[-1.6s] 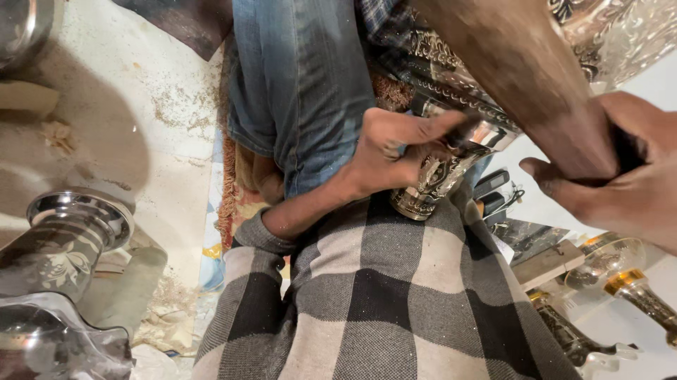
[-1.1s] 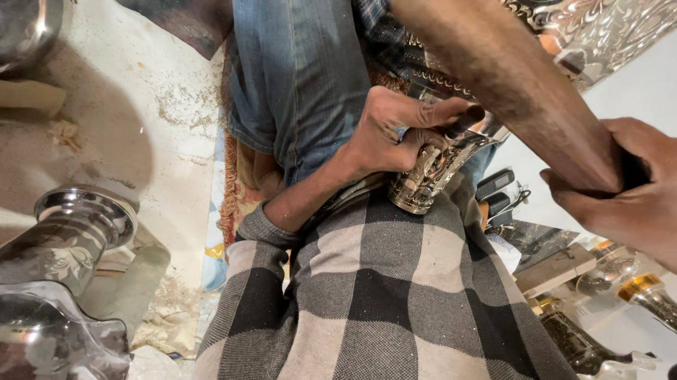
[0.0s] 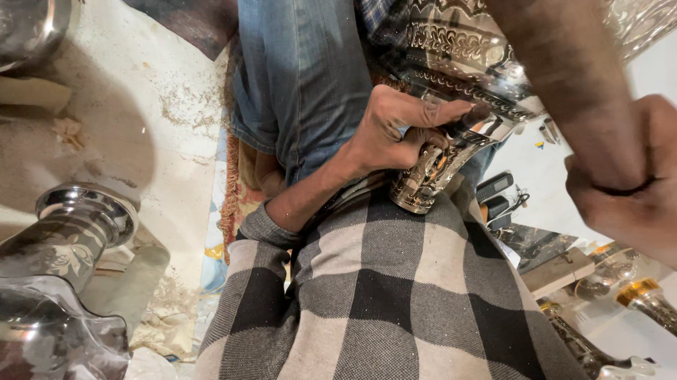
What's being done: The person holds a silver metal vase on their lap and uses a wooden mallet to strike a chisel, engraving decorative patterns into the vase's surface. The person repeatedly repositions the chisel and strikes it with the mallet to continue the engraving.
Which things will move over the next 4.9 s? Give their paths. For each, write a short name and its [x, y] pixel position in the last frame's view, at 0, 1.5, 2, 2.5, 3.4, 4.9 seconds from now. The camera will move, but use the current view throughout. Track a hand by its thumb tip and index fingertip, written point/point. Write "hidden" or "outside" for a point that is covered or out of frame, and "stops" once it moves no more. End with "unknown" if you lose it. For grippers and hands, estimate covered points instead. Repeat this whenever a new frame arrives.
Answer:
wooden mallet stick: [577, 79] [504, 90] [532, 80] [506, 89] [546, 76] [550, 85]
small metal chisel: [465, 120] [466, 128] [486, 138] stops
left hand: [424, 131]/[465, 108] [421, 125]/[468, 112] [431, 148]/[450, 151] [429, 148]/[453, 140] [433, 135]/[485, 120] [430, 141]/[481, 117]
right hand: [581, 178]/[605, 146] [603, 190]/[614, 152] [596, 190]/[612, 164] [586, 178]/[600, 168] [567, 189]/[586, 172] [596, 201]/[612, 176]

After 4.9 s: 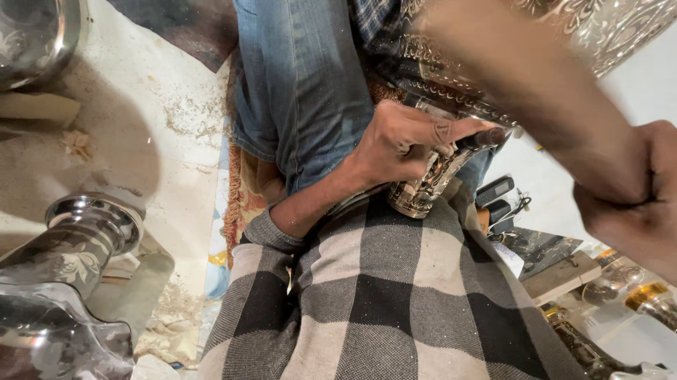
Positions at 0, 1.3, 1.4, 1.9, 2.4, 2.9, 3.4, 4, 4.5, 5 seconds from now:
wooden mallet stick: [540, 90] [663, 119] [661, 193] [547, 87] [554, 76] [500, 91] [500, 89] [568, 110] [535, 116] [595, 112]
small metal chisel: [478, 139] [486, 146] [484, 143] [481, 141] [476, 144] [457, 127] [459, 126] [452, 134] [460, 140] [461, 140]
left hand: [423, 145]/[471, 121] [437, 133]/[486, 132] [438, 137]/[487, 133] [432, 146]/[480, 125] [436, 149]/[474, 132] [424, 137]/[464, 108] [428, 128]/[473, 100] [423, 136]/[454, 120] [423, 133]/[460, 128] [425, 136]/[453, 134]
right hand: [588, 202]/[602, 176] [589, 185]/[608, 210] [593, 185]/[611, 213] [557, 189]/[585, 175] [578, 167]/[604, 165] [611, 178]/[599, 136] [588, 180]/[593, 141] [500, 182]/[519, 179] [532, 180]/[557, 169] [579, 180]/[598, 164]

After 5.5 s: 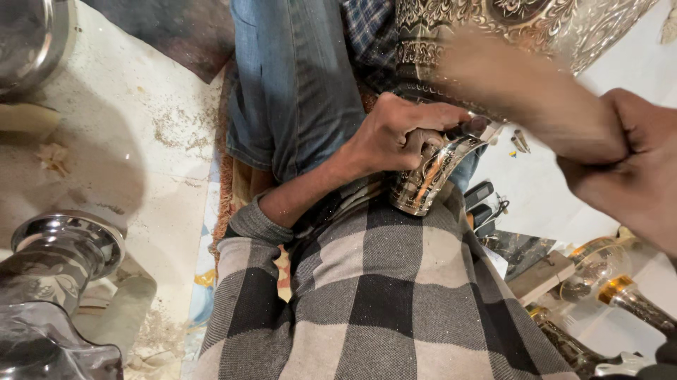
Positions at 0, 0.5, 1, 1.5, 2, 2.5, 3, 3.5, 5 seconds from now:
wooden mallet stick: [529, 97] [535, 117] [628, 133] [577, 143] [560, 148] [558, 157] [596, 164] [618, 184] [661, 215]
small metal chisel: [465, 128] [460, 131] [462, 132] [459, 134] [451, 138] [449, 138] [457, 141] [456, 143] [453, 150]
left hand: [430, 140]/[455, 121] [431, 138]/[464, 120] [430, 135]/[464, 120] [429, 134]/[463, 124] [426, 125]/[464, 120] [422, 129]/[466, 122] [416, 136]/[460, 131] [415, 132]/[459, 130] [414, 129]/[458, 134]
right hand: [572, 171]/[581, 146] [602, 176]/[614, 162] [613, 192]/[620, 180] [618, 203]/[614, 191] [603, 198]/[611, 183] [606, 206]/[623, 189] [607, 210]/[605, 198] [613, 206]/[617, 196] [605, 204]/[629, 193]

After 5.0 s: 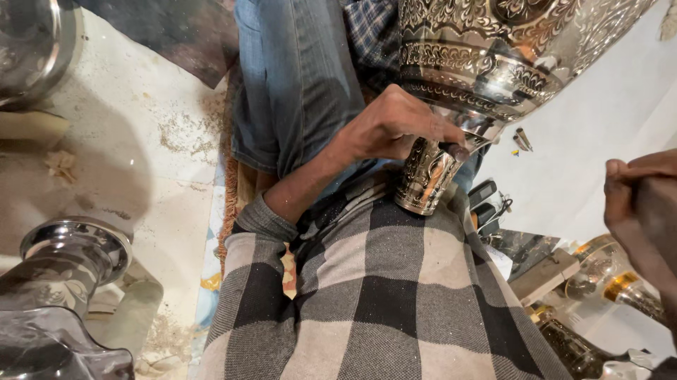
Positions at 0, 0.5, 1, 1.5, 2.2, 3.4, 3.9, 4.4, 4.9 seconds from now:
wooden mallet stick: [658, 209] [579, 111] [520, 134] [531, 148] [588, 201] [504, 222] [471, 242] [481, 264] [454, 219]
small metal chisel: [452, 149] [459, 93] [472, 143] [463, 143] [465, 157] [445, 182] [434, 186] [423, 183] [438, 167]
large engraved silver vase: [489, 49] [492, 46] [458, 59] stops
left hand: [413, 130]/[457, 133] [452, 110]/[473, 90] [449, 140]/[485, 133] [448, 141]/[470, 135] [433, 131]/[477, 147] [431, 140]/[459, 171] [429, 144]/[446, 173] [422, 145]/[437, 173] [413, 160]/[454, 158]
right hand: [603, 200]/[627, 189] [492, 163]/[500, 163] [504, 173]/[518, 177] [559, 191]/[576, 188] [542, 197]/[571, 186] [505, 225]/[512, 234] [507, 225]/[516, 231] [484, 227]/[508, 230] [474, 218]/[486, 222]

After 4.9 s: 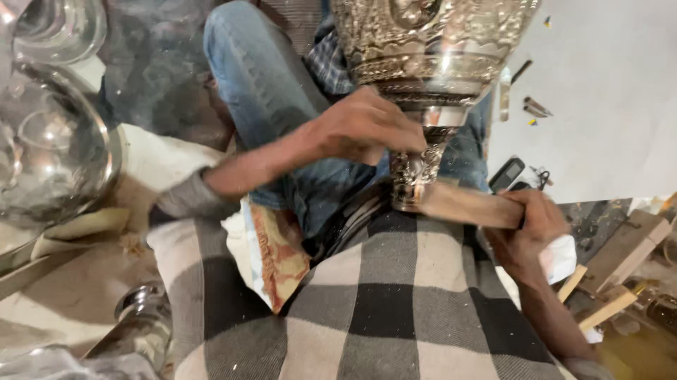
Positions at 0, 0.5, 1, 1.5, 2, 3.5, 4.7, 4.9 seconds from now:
wooden mallet stick: [471, 206] [540, 113] [543, 114] [603, 110] [556, 164] [512, 252] [500, 105] [519, 120]
small metal chisel: [415, 158] [471, 121] [478, 131] [481, 139] [474, 155] [456, 182] [500, 137] [493, 134]
large engraved silver vase: [428, 53] [421, 55] [418, 56] [418, 56] [418, 56] [418, 56] [474, 63] [499, 82]
left hand: [391, 159]/[423, 145] [441, 124]/[485, 106] [440, 128]/[485, 114] [437, 138]/[482, 125] [440, 136]/[471, 142] [416, 170]/[453, 163] [460, 138]/[509, 123] [453, 141]/[496, 121]
right hand: [492, 199]/[507, 200] [473, 163]/[485, 163] [535, 154]/[553, 157] [529, 161]/[542, 159] [518, 178]/[527, 170] [471, 192]/[484, 200] [485, 170]/[503, 172] [507, 177]/[522, 175]

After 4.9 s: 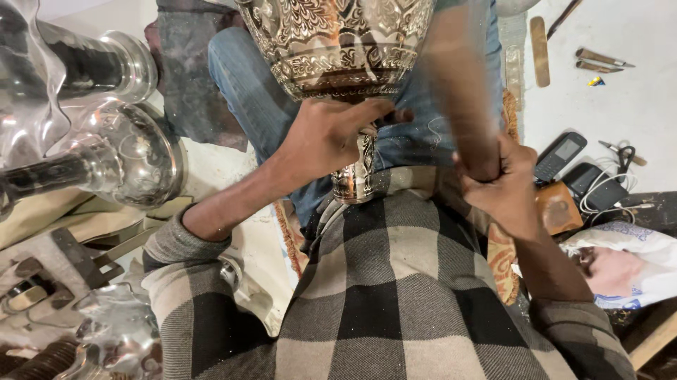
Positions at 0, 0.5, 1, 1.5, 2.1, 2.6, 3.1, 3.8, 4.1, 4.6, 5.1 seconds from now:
wooden mallet stick: [463, 90] [493, 93] [451, 108] [428, 125] [452, 149] [416, 165] [439, 236] [489, 71] [513, 59] [465, 112] [498, 105]
small metal chisel: [391, 117] [404, 120] [403, 133] [401, 143] [394, 157] [391, 164] [388, 172] [270, 118] [291, 134] [409, 130] [406, 126]
large engraved silver vase: [341, 44] [341, 44] [341, 44] [341, 44] [341, 44] [341, 44] [341, 44] [341, 44] [341, 44] [368, 87] [371, 87]
left hand: [347, 131]/[385, 102] [362, 141]/[399, 105] [358, 130]/[402, 114] [368, 137]/[397, 134] [359, 141]/[380, 139] [355, 149]/[367, 150] [367, 158]/[398, 169] [288, 121]/[274, 111] [306, 135]/[294, 120] [379, 136]/[407, 117] [372, 139]/[402, 113]
right hand: [458, 162]/[475, 158] [456, 165]/[465, 145] [440, 167]/[451, 161] [436, 168]/[452, 156] [423, 163]/[448, 144] [415, 180]/[437, 166] [415, 176]/[434, 172] [439, 140]/[448, 136] [455, 131]/[460, 131] [464, 152]/[485, 158] [488, 152]/[499, 143]

